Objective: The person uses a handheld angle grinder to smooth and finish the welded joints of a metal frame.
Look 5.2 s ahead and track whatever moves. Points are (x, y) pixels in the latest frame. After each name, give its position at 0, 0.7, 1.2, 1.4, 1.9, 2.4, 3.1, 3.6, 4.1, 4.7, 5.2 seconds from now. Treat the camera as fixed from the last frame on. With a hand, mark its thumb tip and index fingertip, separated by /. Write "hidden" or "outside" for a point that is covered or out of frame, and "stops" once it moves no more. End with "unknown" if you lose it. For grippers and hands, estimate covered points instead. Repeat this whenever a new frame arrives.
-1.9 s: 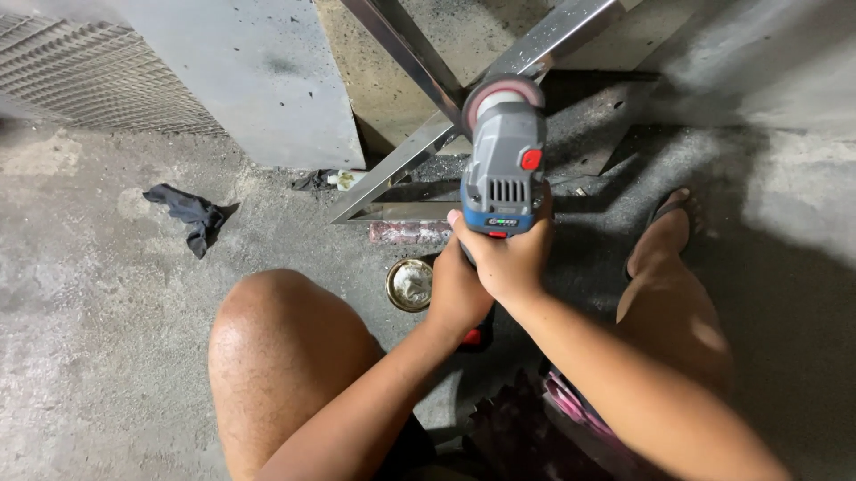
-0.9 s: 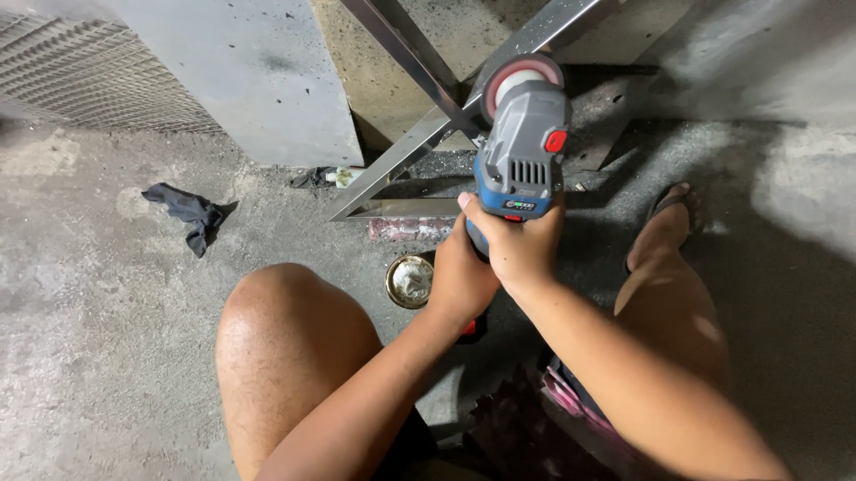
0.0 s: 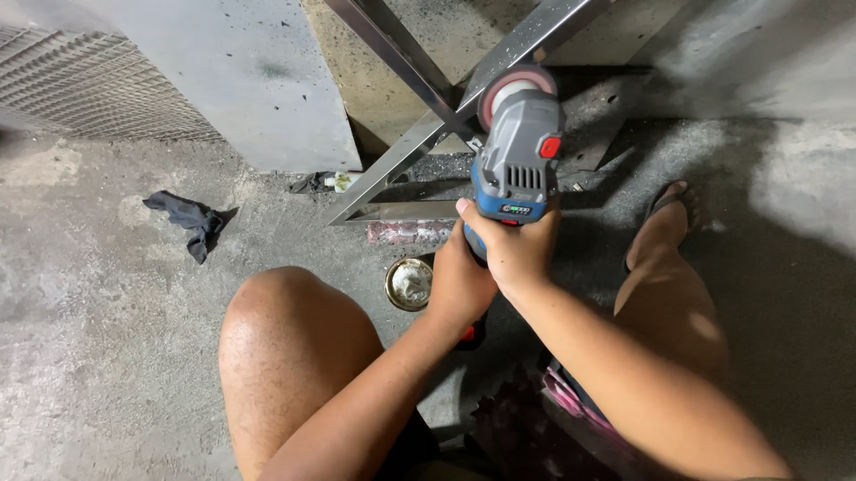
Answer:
gray and blue cordless angle grinder: (519, 155) (513, 159) (518, 150) (501, 163) (506, 156) (484, 173) (486, 166) (531, 142) (516, 154) (501, 157) (496, 150)
left hand: (508, 255)/(481, 217) (510, 256)/(482, 220) (509, 250)/(480, 213) (511, 252)/(481, 214) (513, 251)/(478, 213) (508, 251)/(475, 214) (510, 253)/(470, 213) (522, 257)/(484, 212) (530, 263)/(499, 250) (536, 265)/(502, 246) (537, 268)/(502, 243)
right hand: (459, 206)/(508, 168) (457, 211)/(498, 175) (461, 205)/(511, 170) (451, 218)/(492, 181) (452, 207)/(496, 172) (450, 224)/(491, 185) (446, 218)/(493, 178) (465, 196)/(517, 158) (459, 209)/(507, 172) (450, 214)/(498, 177) (448, 214)/(499, 168)

